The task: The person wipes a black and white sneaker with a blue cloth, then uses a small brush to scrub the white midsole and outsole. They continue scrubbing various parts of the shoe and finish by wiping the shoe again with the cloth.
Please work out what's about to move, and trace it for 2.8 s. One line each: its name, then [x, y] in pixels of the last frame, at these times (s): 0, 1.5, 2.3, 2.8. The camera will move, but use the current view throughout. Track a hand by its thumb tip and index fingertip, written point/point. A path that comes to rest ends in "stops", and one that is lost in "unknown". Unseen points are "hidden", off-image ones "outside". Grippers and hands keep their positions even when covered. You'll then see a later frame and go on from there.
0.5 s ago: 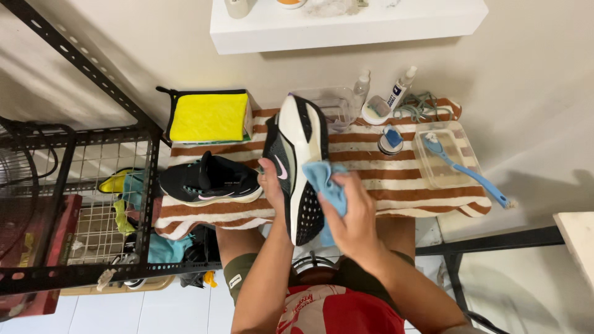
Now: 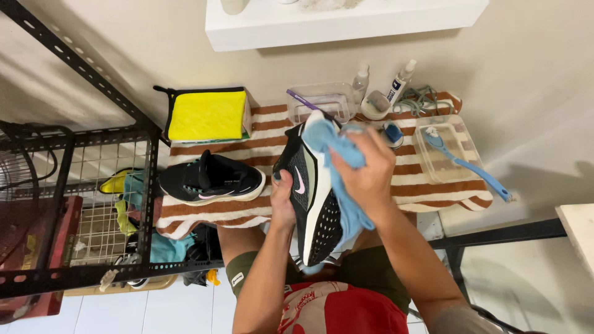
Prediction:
black and white sneaker: [310, 186] [322, 166] [319, 180] [299, 190]
light blue cloth: [342, 176] [363, 143] [377, 180] [336, 199]
left hand: [286, 171]/[294, 166] [313, 183]/[322, 175] [316, 160]/[313, 193] [294, 173]/[289, 192]
right hand: [326, 146]/[337, 142] [372, 149]/[371, 133] [397, 186]/[403, 160] [344, 183]/[337, 174]

